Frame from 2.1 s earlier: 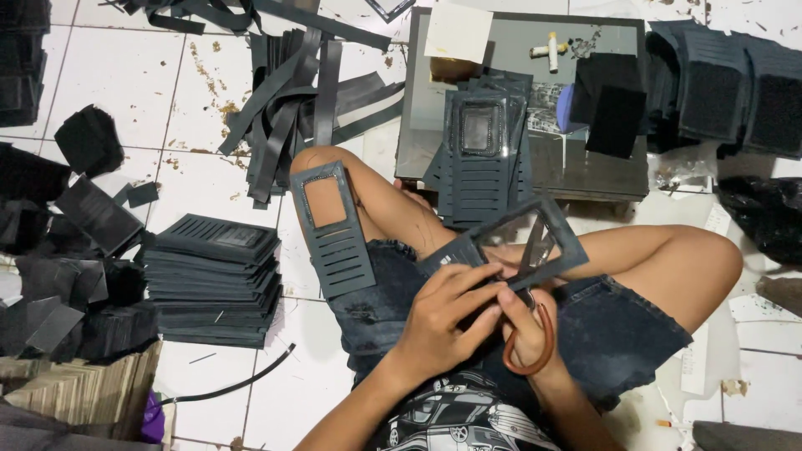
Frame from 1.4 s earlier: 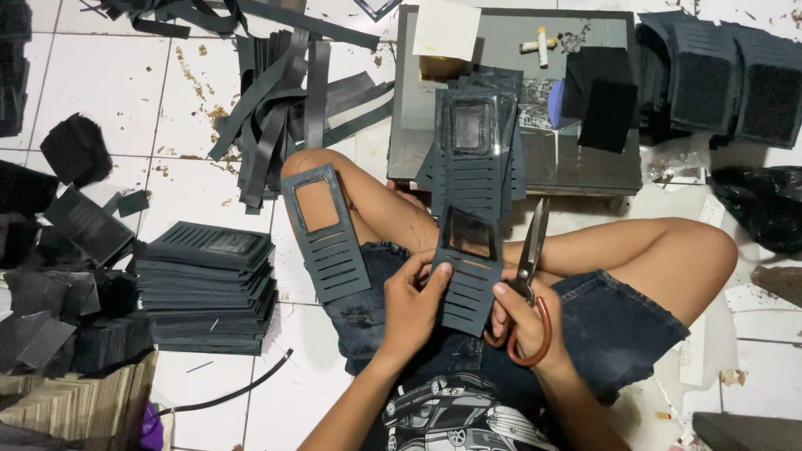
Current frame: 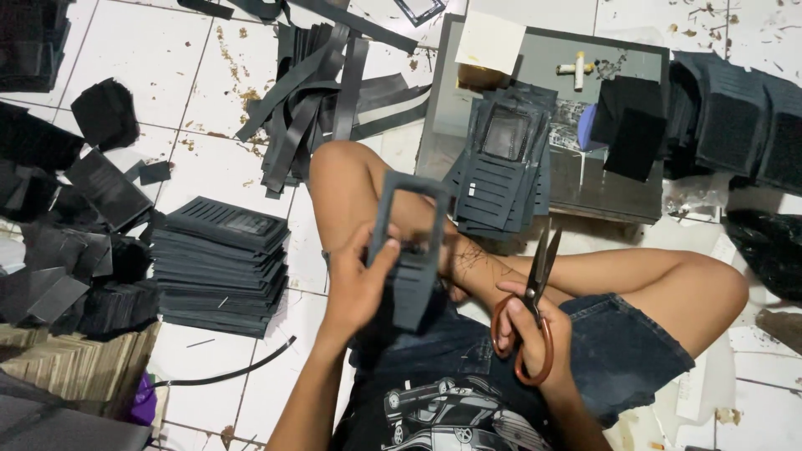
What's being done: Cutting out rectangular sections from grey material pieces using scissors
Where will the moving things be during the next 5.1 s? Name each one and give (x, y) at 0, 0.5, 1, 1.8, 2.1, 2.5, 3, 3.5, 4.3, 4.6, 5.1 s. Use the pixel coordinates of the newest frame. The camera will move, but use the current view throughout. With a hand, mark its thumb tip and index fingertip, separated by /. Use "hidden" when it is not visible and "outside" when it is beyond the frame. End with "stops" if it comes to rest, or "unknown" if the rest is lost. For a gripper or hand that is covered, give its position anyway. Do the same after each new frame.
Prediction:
large scissors with orange-brown handles: (531, 301) (522, 293) (520, 331) (521, 331) (526, 335) (528, 338) (530, 343) (510, 334) (530, 313) (527, 305) (526, 283)
grey slotted panel with window: (406, 251) (460, 301) (445, 281) (444, 289) (445, 293) (442, 298) (438, 307) (438, 312) (437, 308) (452, 313) (481, 280)
left hand: (394, 247)/(400, 236) (465, 273)/(475, 267) (439, 260)/(462, 246) (445, 271)/(466, 259) (442, 277)/(464, 257) (443, 281)/(469, 275) (439, 288)/(458, 290) (438, 287)/(460, 286) (434, 283)/(457, 280) (457, 293)/(475, 286) (495, 317)/(489, 255)
right hand: (514, 302)/(500, 285) (500, 295)/(497, 303) (514, 345)/(491, 345) (512, 340)/(491, 343) (540, 339)/(496, 350) (537, 344)/(499, 351) (543, 344)/(504, 364) (499, 351)/(492, 353) (516, 315)/(500, 320) (512, 308)/(506, 322) (512, 281)/(502, 297)

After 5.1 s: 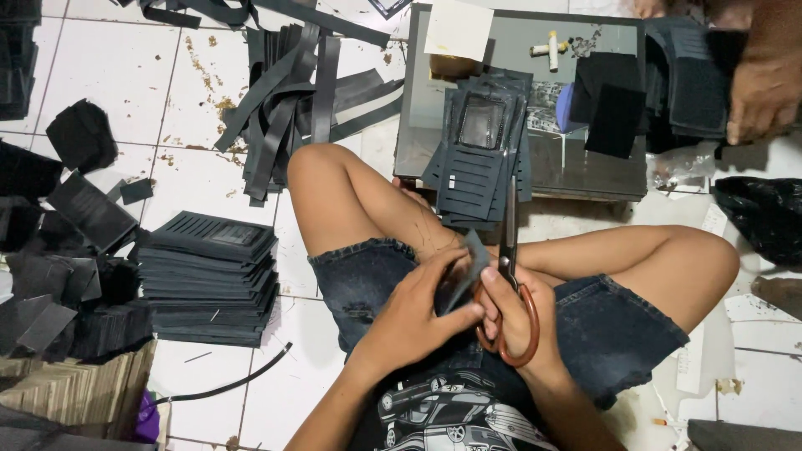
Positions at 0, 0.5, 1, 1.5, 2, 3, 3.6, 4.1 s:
large scissors with orange-brown handles: (508, 276) (500, 316) (501, 314) (501, 318) (500, 319) (500, 320) (501, 317) (492, 316)
grey slotted panel with window: (461, 276) (420, 288) (421, 296) (414, 298) (412, 302) (406, 306) (408, 313) (407, 314)
left hand: (476, 313)/(467, 251) (406, 258)/(435, 246) (411, 274)/(442, 264) (404, 275)/(436, 272) (407, 275)/(437, 277) (400, 278)/(433, 282) (405, 283)/(433, 289) (408, 285)/(435, 292)
right hand: (493, 275)/(484, 291) (477, 326)/(486, 297) (490, 312)/(499, 297) (489, 322)/(495, 309) (491, 323)/(496, 307) (490, 334)/(493, 309) (487, 323)/(499, 294) (482, 322)/(492, 300)

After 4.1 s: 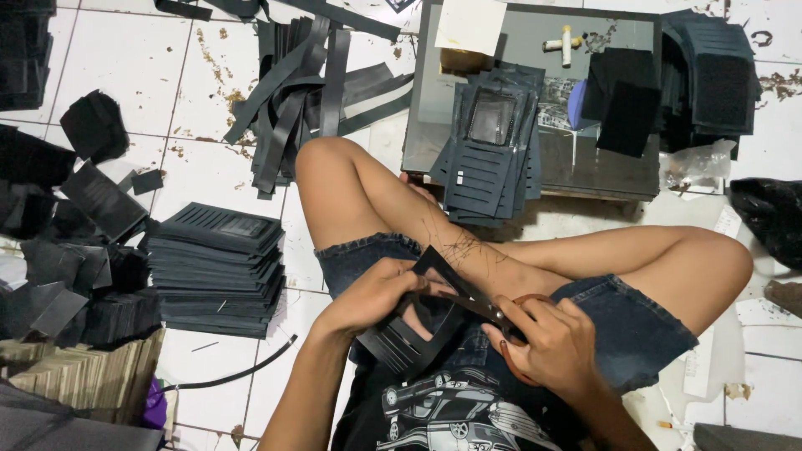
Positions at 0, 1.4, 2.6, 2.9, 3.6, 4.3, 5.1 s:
large scissors with orange-brown handles: (501, 318) (492, 321) (532, 299) (556, 287) (566, 288) (533, 283) (552, 272)
grey slotted panel with window: (416, 313) (415, 315) (494, 266) (510, 270) (490, 175) (475, 162) (475, 162)
grey slotted panel with window: (221, 225) (221, 225) (221, 225) (221, 225) (221, 225) (221, 225) (198, 237)
left hand: (417, 285)/(444, 292) (417, 285)/(442, 292) (526, 321)/(498, 260) (519, 324)/(487, 257) (511, 213)/(469, 171) (375, 273)/(355, 235) (260, 259)/(246, 238)
right hand: (492, 323)/(502, 301) (488, 324)/(491, 303) (511, 295)/(489, 284) (540, 282)/(515, 268) (573, 283)/(535, 274) (528, 282)/(504, 277) (549, 266)/(530, 261)

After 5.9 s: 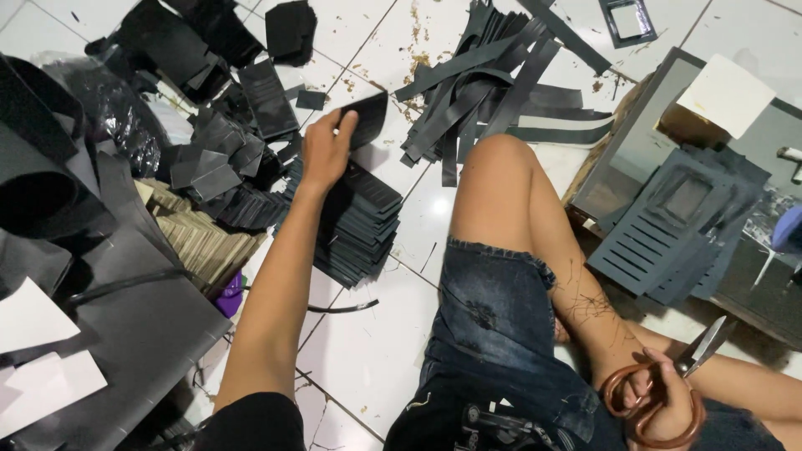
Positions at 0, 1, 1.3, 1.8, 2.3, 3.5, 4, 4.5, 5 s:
large scissors with orange-brown handles: (672, 378) (676, 377) (678, 376) (680, 374) (670, 376) (638, 370) (624, 366) (652, 369) (628, 400)
grey slotted panel with window: (363, 120) (540, 208) (509, 221) (509, 240) (505, 270) (506, 243) (596, 297) (607, 347) (599, 325)
small bunch of grey slotted panels: (366, 125) (559, 218) (522, 231) (536, 219) stops
left hand: (352, 116)/(348, 127) (520, 270)/(539, 252) (480, 274)/(496, 261) (488, 296)/(509, 281) (521, 320)/(530, 308) (503, 301)/(515, 285) (619, 355)/(637, 328) (620, 323)/(618, 326) (599, 289)/(614, 293)
right hand: (671, 368)/(647, 352) (674, 371)/(651, 351) (674, 369)/(652, 352) (673, 368)/(651, 351) (658, 368)/(640, 351) (625, 361)/(609, 345) (607, 360)/(593, 373) (634, 364)/(604, 348) (637, 416)/(582, 392)

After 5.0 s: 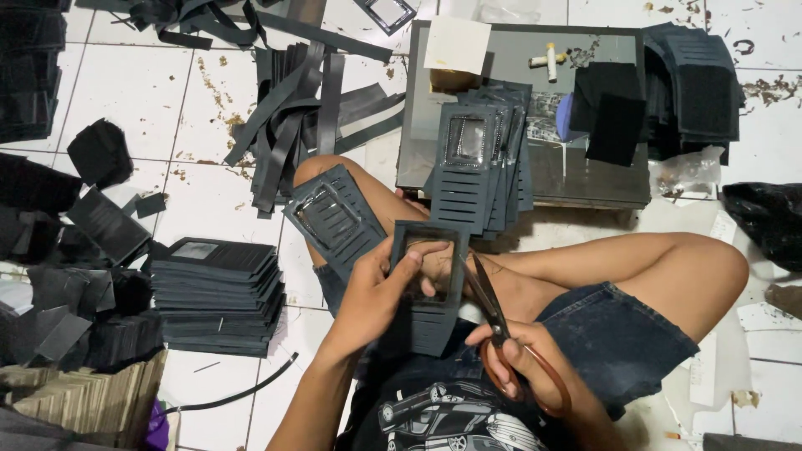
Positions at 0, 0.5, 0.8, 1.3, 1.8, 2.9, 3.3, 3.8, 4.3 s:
grey slotted panel with window: (424, 288) (421, 306) (420, 306) (419, 308) (414, 307) (405, 313) (404, 320) (400, 327) (400, 327)
left hand: (419, 255)/(441, 249) (427, 270)/(443, 267) (425, 267)/(442, 260) (428, 274)/(446, 267) (413, 269)/(432, 261) (410, 279)/(429, 258) (403, 291)/(430, 274) (401, 295)/(430, 261) (403, 294)/(432, 268)
right hand: (504, 343)/(469, 343) (506, 337)/(470, 342) (504, 335)/(469, 343) (516, 333)/(473, 350) (515, 335)/(480, 330) (485, 333)/(499, 308) (486, 334)/(501, 310) (501, 332)/(509, 309) (505, 330)/(512, 309)

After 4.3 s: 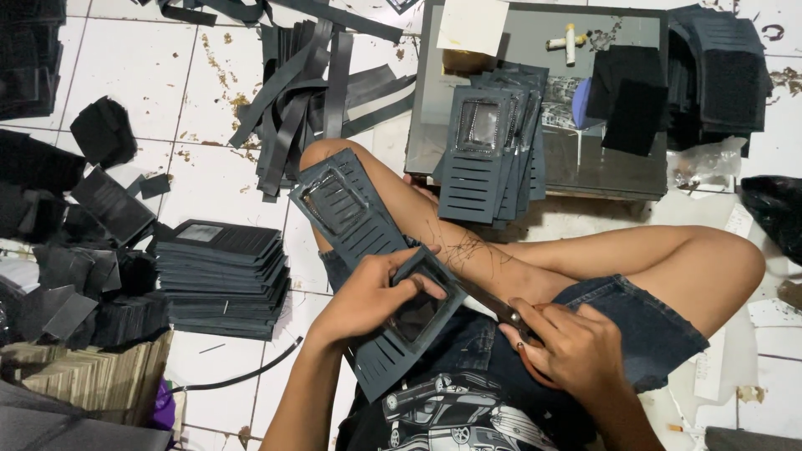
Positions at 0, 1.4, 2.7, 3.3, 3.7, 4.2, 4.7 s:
large scissors with orange-brown handles: (515, 321) (534, 302) (529, 309) (503, 326) (502, 326) (525, 318) (526, 306)
grey slotted panel with window: (406, 321) (411, 321) (413, 316) (416, 311) (417, 312) (419, 315) (420, 339)
left hand: (410, 287)/(440, 262) (418, 289)/(443, 287) (419, 276)/(439, 276) (417, 281)/(444, 253) (419, 281)/(446, 259) (424, 282)/(440, 288) (444, 292)/(451, 313)
right hand: (511, 325)/(520, 305) (514, 315)/(517, 288) (511, 329)/(508, 318) (496, 348)/(493, 346) (490, 345)/(490, 347) (516, 336)/(505, 331) (508, 322)/(500, 312)

